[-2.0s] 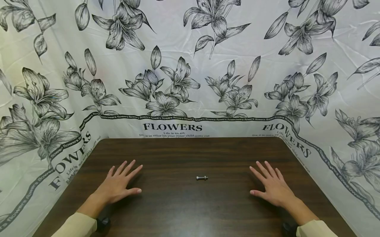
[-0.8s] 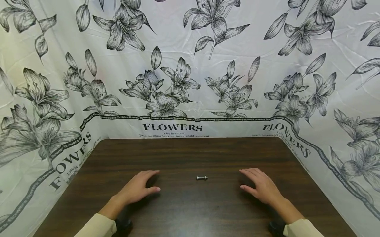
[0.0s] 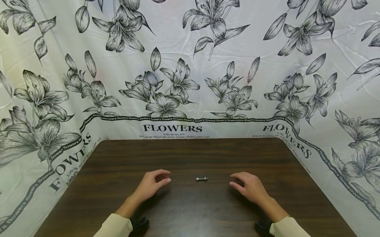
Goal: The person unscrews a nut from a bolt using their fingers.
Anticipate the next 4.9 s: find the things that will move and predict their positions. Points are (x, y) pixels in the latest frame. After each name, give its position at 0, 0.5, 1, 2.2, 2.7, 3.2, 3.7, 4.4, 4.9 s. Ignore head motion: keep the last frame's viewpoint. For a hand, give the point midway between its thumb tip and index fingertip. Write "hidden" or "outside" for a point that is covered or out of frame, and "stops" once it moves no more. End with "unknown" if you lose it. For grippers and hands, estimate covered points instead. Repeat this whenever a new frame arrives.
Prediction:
silver bolt: (201, 179) (201, 179) (201, 179) (201, 179) (202, 179) (201, 175) (199, 169) (199, 162) (200, 162)
small silver nut: (205, 179) (205, 179) (205, 179) (206, 179) (206, 179) (205, 175) (203, 169) (203, 161) (204, 161)
left hand: (166, 178) (173, 173) (180, 172) (192, 178) (195, 181) (195, 177) (193, 170) (192, 163) (194, 163)
right hand: (227, 182) (221, 178) (214, 177) (204, 179) (203, 181) (201, 176) (200, 170) (200, 163) (202, 162)

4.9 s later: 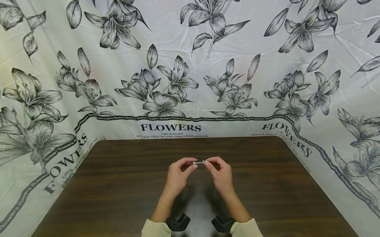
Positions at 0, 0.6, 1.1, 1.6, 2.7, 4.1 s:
right hand: (202, 164) (202, 172) (200, 172) (198, 169) stops

